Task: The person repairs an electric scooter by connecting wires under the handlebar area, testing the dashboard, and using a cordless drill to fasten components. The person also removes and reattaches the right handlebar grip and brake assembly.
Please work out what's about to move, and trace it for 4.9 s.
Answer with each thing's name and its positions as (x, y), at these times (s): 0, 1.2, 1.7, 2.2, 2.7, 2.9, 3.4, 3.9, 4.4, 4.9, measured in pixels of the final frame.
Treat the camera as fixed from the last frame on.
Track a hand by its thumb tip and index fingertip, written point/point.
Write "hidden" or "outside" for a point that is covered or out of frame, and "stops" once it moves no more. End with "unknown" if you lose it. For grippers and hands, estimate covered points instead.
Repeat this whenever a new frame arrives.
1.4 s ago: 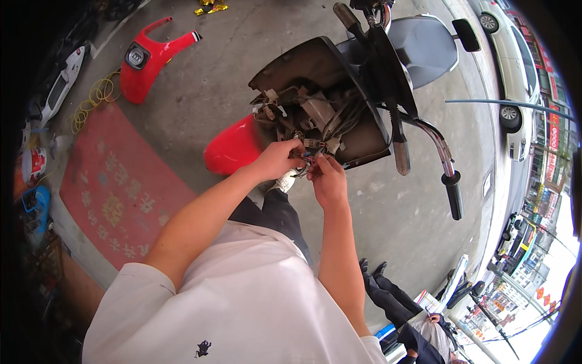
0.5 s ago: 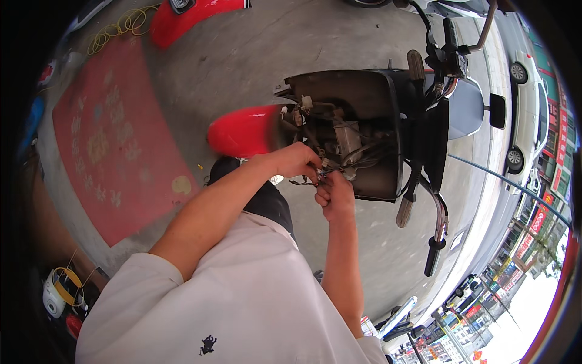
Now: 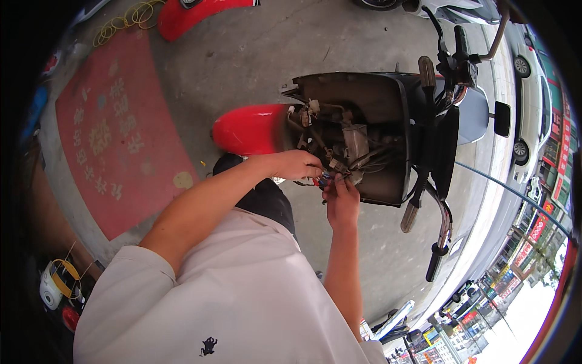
left hand: (320, 172)/(319, 173) (312, 165)/(311, 166) (303, 168)/(310, 160) (307, 174)/(313, 167) (309, 169)/(305, 174) (312, 168)/(310, 172) (314, 169)/(313, 174) (308, 162)/(306, 164) (327, 122)/(320, 126) (323, 130)/(312, 136)
right hand: (339, 176)/(331, 176) (344, 179)/(340, 184) (313, 185)/(311, 183) (312, 181)/(306, 181) (307, 175)/(304, 180) (309, 176)/(304, 179) (314, 178)/(307, 180) (259, 248)/(253, 249) (225, 207)/(223, 209) (235, 211)/(230, 213)

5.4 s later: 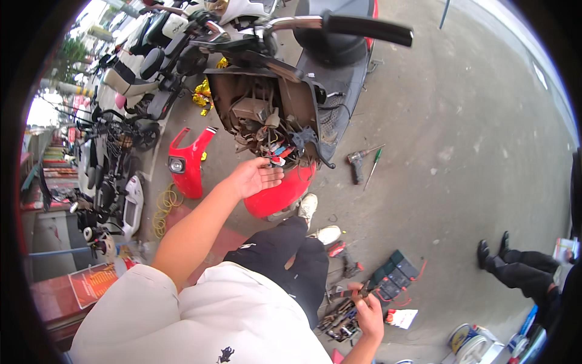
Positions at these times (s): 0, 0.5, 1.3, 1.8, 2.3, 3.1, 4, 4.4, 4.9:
red-handled pliers: (346, 293) (302, 184) (312, 180) (316, 199) (409, 274) hidden hidden (409, 234) (409, 234)
black brake lever with thin wire: (307, 143) (307, 143) (307, 143) (307, 143) (307, 143) hidden (419, 139) (410, 184) (304, 189)
left hand: (267, 160)/(274, 163) (283, 155)/(292, 158) (288, 154)/(295, 155) (276, 147)/(282, 150) (273, 152)/(274, 163) (288, 103)/(291, 109) (277, 102)/(270, 96) (282, 104)/(277, 93) (279, 209)/(294, 197)
right hand: (360, 295)/(355, 296) (294, 200)/(296, 204) (292, 195)/(297, 200) (290, 204)/(301, 208) (385, 284)/(385, 284) (319, 107)/(316, 117) (459, 86)/(453, 91) (424, 161)/(421, 171) (292, 125)/(286, 146)

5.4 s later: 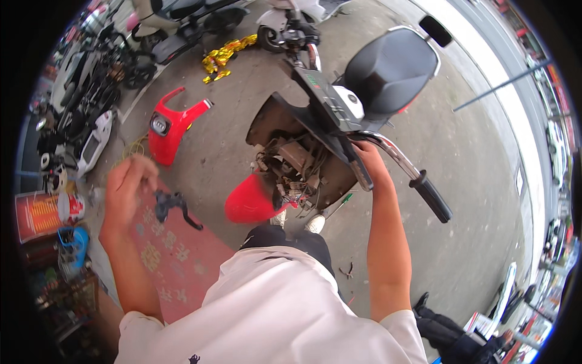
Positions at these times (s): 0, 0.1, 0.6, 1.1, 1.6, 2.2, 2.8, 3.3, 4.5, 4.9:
black brake lever with thin wire: (171, 206) (176, 185) (219, 158) (238, 172) (238, 172) hidden hidden hidden hidden hidden
black handlebar switch with cable: hidden hidden (372, 220) (376, 217) (373, 238) (394, 257) (389, 248) hidden hidden hidden
left hand: (140, 159)/(151, 175) (162, 149)/(168, 161) (198, 137)/(198, 144) (296, 140)/(295, 126) (319, 140)/(320, 139) (290, 134)/(289, 125) (305, 137)/(299, 127) (307, 143)/(301, 129) (313, 153)/(305, 136) (311, 152)/(302, 135)
right hand: (349, 145)/(348, 143) (354, 145)/(353, 147) (385, 171)/(381, 179) (379, 173)/(375, 171) (398, 200)/(389, 201) (407, 239)/(397, 241) (429, 228)/(417, 229) (349, 160)/(347, 153) (327, 143)/(320, 140) (309, 135)/(306, 135)

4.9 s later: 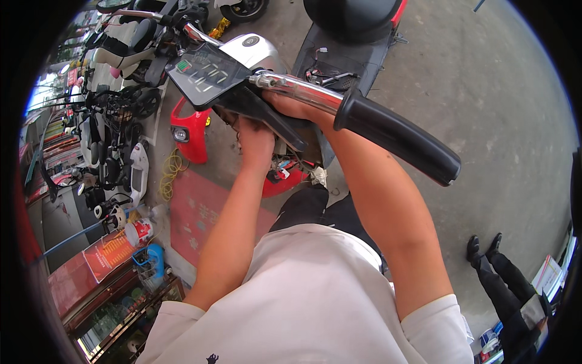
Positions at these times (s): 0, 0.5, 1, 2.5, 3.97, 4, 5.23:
brake lever and switch assembly with red button: (324, 79) hidden hidden hidden hidden hidden (310, 99)
left hand: (271, 111)/(257, 96) (277, 96)/(263, 81) (287, 95)/(277, 81) (242, 100)/(249, 92) (224, 227)/(227, 234) (207, 217)/(212, 224) (247, 287)/(248, 286)
right hand: (262, 93)/(264, 94) (290, 88)/(290, 85) (318, 77)/(323, 74) (289, 72)/(286, 78) (324, 210)/(328, 201) (336, 208)/(340, 201) (315, 101)/(323, 89)

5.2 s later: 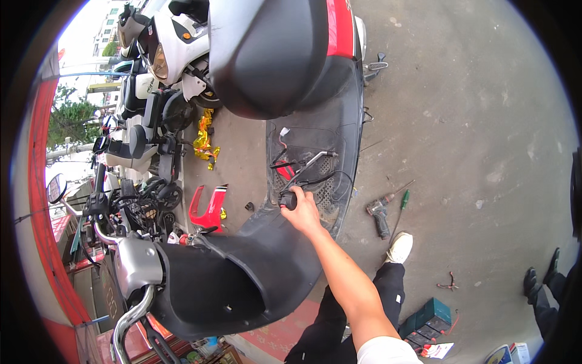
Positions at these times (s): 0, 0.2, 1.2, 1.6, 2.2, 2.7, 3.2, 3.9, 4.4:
brake lever and switch assembly with red button: (288, 199) (293, 226) (299, 335) (327, 330) outside outside hidden hidden hidden
left hand: outside outside/(255, 363) (299, 340)/(299, 329) (320, 358)/(310, 337) outside unknown
right hand: (286, 208)/(295, 188) (300, 239)/(307, 207) (385, 231)/(392, 225) (381, 224)/(388, 216) unknown

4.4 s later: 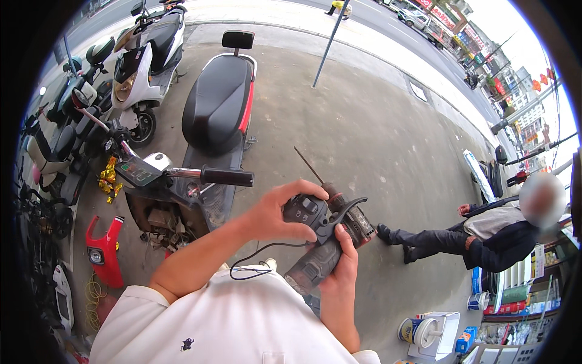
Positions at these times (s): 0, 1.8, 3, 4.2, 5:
brake lever and switch assembly with red button: (307, 212) (264, 196) (240, 211) (230, 205) (242, 205)
gray cordless drill with long bit: (344, 229) (376, 296) (357, 294) (345, 278) (348, 287)
left hand: (315, 235)/(322, 196) (270, 177)/(279, 178) (234, 187)/(253, 190) (234, 196)/(242, 190) (240, 186)/(250, 185)
right hand: (342, 226)/(333, 223) (348, 314)/(353, 299) (339, 312)/(342, 293) (330, 300)/(335, 273) (334, 305)/(340, 282)

